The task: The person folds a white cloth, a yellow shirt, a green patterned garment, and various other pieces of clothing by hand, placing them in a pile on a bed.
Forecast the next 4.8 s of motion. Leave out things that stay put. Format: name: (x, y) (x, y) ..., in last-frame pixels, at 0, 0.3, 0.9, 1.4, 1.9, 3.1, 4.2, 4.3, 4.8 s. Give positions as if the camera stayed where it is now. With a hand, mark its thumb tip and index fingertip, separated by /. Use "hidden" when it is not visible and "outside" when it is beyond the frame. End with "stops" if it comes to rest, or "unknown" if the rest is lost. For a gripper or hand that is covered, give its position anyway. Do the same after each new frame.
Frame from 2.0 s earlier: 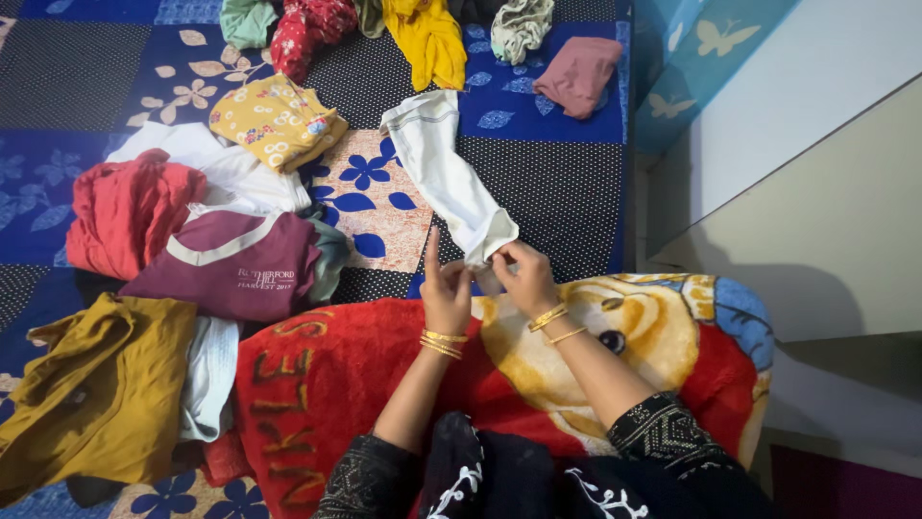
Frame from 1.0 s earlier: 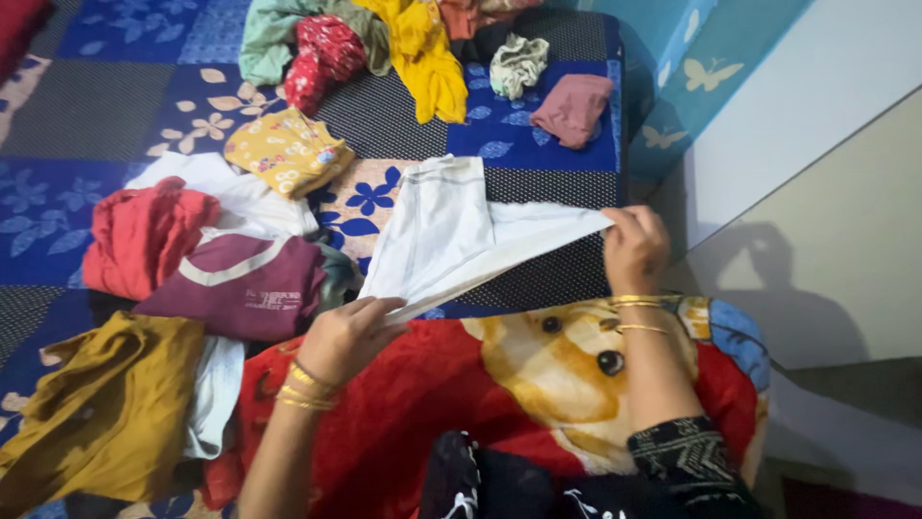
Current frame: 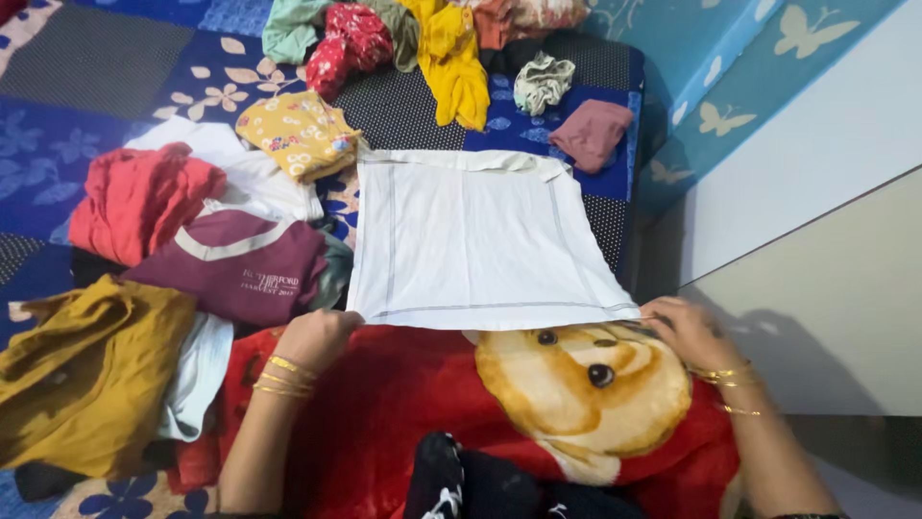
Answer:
white handkerchief with striped border: (478, 242) (482, 278) (487, 261) (480, 231) (483, 213) (476, 224) (437, 214) (429, 212) (427, 225)
left hand: (345, 328)/(352, 330) (341, 389)/(346, 383) (433, 360)/(425, 332) (357, 248)/(352, 239) (369, 206)/(359, 183) (421, 244)/(396, 211) (507, 321)/(509, 283) stops
right hand: (650, 323)/(646, 317) (682, 343)/(678, 337) (668, 322)/(671, 315) (643, 212)/(645, 210) (597, 132)/(600, 131) (572, 215)/(598, 190) (410, 229)/(417, 219) (384, 249)/(389, 237) (385, 304)/(381, 287)

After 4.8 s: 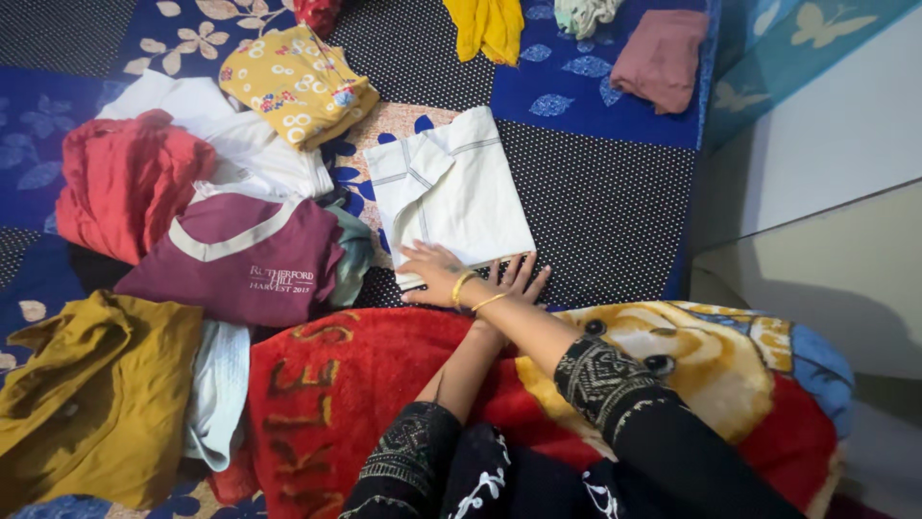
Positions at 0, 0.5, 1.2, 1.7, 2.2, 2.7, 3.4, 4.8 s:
white handkerchief with striped border: (448, 198) (437, 197) (445, 195) (432, 189) (475, 229) (498, 231) (506, 217) (478, 229)
left hand: (546, 304)/(549, 264) (507, 250)/(504, 251) (410, 178)/(376, 151) (463, 279)/(448, 224) (445, 293)/(447, 289) (446, 251)/(452, 240) (441, 193)/(438, 183) (524, 292)/(494, 242)
right hand: (408, 292)/(402, 272) (498, 244)/(491, 206) (497, 233)/(494, 196) (492, 220)/(514, 181) (545, 269)/(538, 234) (588, 251)/(570, 245) (573, 193)/(580, 195) (498, 231)/(500, 204)

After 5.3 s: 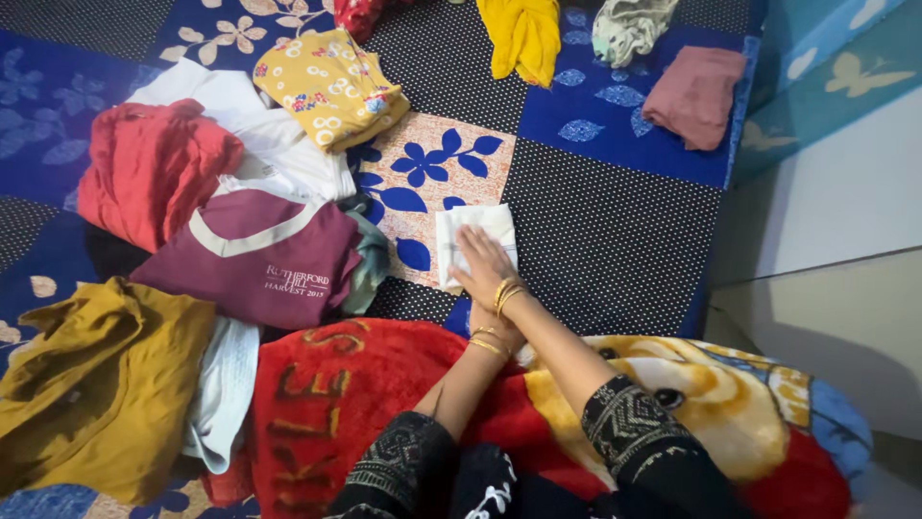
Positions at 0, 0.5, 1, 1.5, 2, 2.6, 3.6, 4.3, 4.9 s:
white handkerchief with striped border: (475, 242) (474, 242) (535, 206) (712, 96) (709, 84) stops
bright yellow sheer garment: (521, 36) (521, 36) (521, 36) (521, 36) (521, 36) (527, 8) (550, 220) (592, 257) (603, 230)
left hand: (529, 308)/(516, 277) (541, 329)/(531, 291) (544, 321)/(551, 277) (543, 295)/(547, 250) (545, 296)/(549, 251) (545, 296)/(550, 253) (506, 257)/(485, 240) (563, 329)/(561, 278) (539, 292)/(538, 287)
right hand: (450, 260)/(456, 223) (461, 254)/(467, 219) (563, 202)/(564, 198) (732, 128)/(775, 111) (601, 85)/(602, 64) (533, 84)/(558, 64) (526, 428)/(539, 416) (579, 306)/(589, 298) (587, 270)/(589, 272)

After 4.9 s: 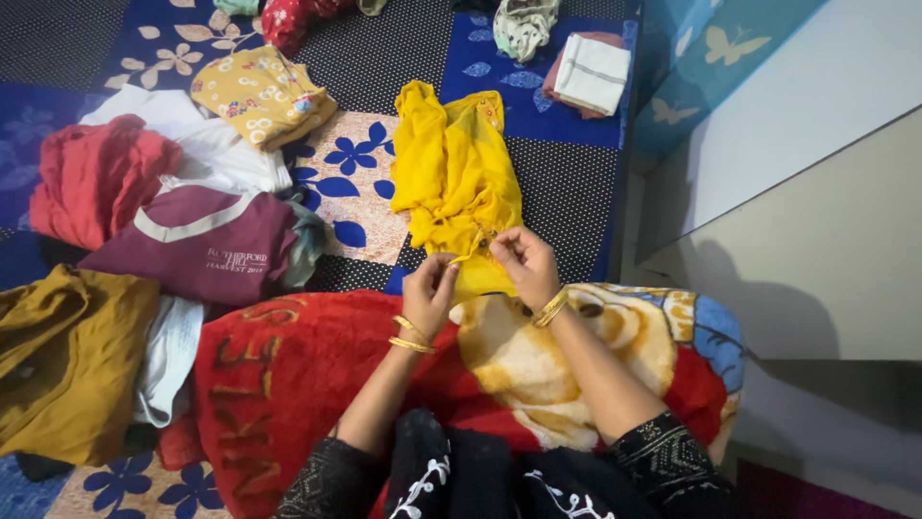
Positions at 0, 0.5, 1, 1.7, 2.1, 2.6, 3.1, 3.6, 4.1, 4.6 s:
bright yellow sheer garment: (457, 185) (455, 181) (458, 200) (476, 207) (474, 199) (475, 209) (487, 212) (493, 225) (475, 215) (461, 218)
left hand: (456, 267)/(456, 264) (475, 285)/(462, 288) (412, 235)/(415, 239) (412, 258)/(415, 244) (439, 263)/(445, 235) (350, 211)/(352, 204) (218, 219)/(228, 215) (320, 318)/(303, 288) (443, 295)/(432, 245) (457, 267)/(453, 252)
right hand: (495, 243)/(498, 245) (470, 286)/(479, 261) (606, 205)/(609, 205) (716, 202)/(708, 205) (532, 239)/(560, 198) (617, 220)/(612, 206) (710, 200)/(703, 190) (764, 214)/(754, 197) (562, 234)/(555, 227) (634, 215)/(640, 215)

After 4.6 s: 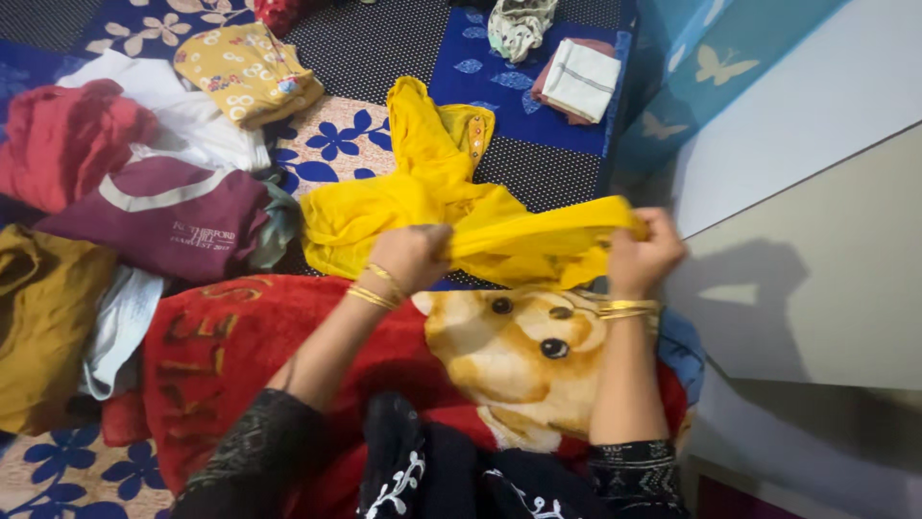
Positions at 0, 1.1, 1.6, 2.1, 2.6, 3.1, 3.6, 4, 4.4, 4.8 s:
bright yellow sheer garment: (454, 209) (453, 203) (469, 213) (462, 201) (470, 195) stops
left hand: (446, 259)/(444, 243) (453, 287)/(433, 282) (282, 252)/(260, 242) (388, 263)/(388, 253) (476, 318)/(472, 304) (478, 305)/(468, 287) (432, 262)/(450, 265) (422, 261)/(444, 263) (409, 256)/(443, 254) (406, 255)/(451, 250)
right hand: (627, 220)/(633, 221) (501, 259)/(494, 248) (767, 243)/(776, 235) (512, 232)/(516, 223) (557, 230)/(549, 222) (538, 260)/(548, 235) (510, 256)/(516, 256) (497, 267)/(488, 263) (509, 264)/(491, 231) (499, 271)/(477, 248)

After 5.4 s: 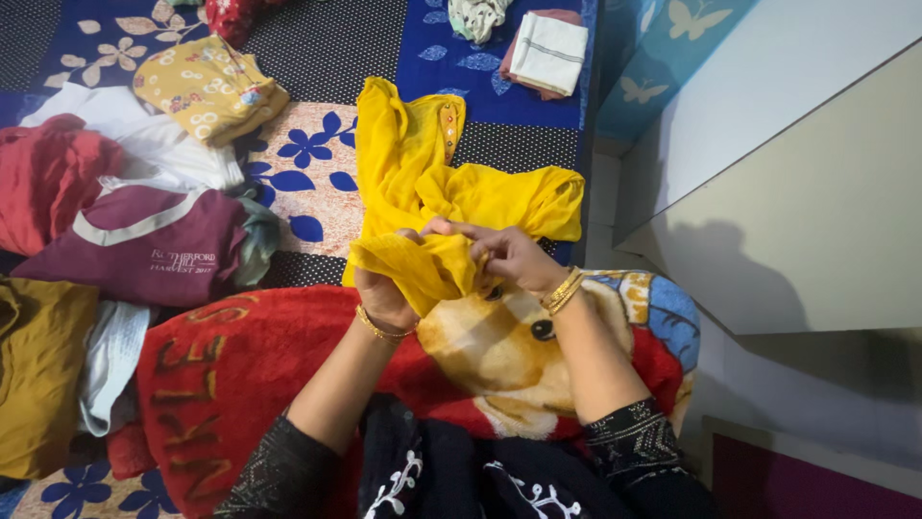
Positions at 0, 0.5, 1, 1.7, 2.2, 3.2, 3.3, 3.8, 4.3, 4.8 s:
bright yellow sheer garment: (444, 199) (442, 196) (458, 202) (403, 206) (399, 194) (393, 213) (392, 214) (394, 208) (401, 201) (406, 222)
left hand: (357, 248)/(412, 234) (351, 244)/(404, 234) (358, 252)/(373, 239) (101, 280)/(90, 248) (133, 279)/(128, 270) (142, 281)/(155, 291) (136, 278)/(146, 285) (154, 276)/(157, 262) (138, 262)/(132, 255) (183, 315)/(163, 330)
right hand: (483, 269)/(467, 265) (495, 251)/(466, 214) (618, 176)/(627, 154) (773, 210)/(775, 204) (748, 240)/(746, 232) (732, 222)/(736, 223) (696, 199)/(705, 198) (752, 225)/(767, 228) (765, 224)/(785, 220) (754, 210)/(753, 201)

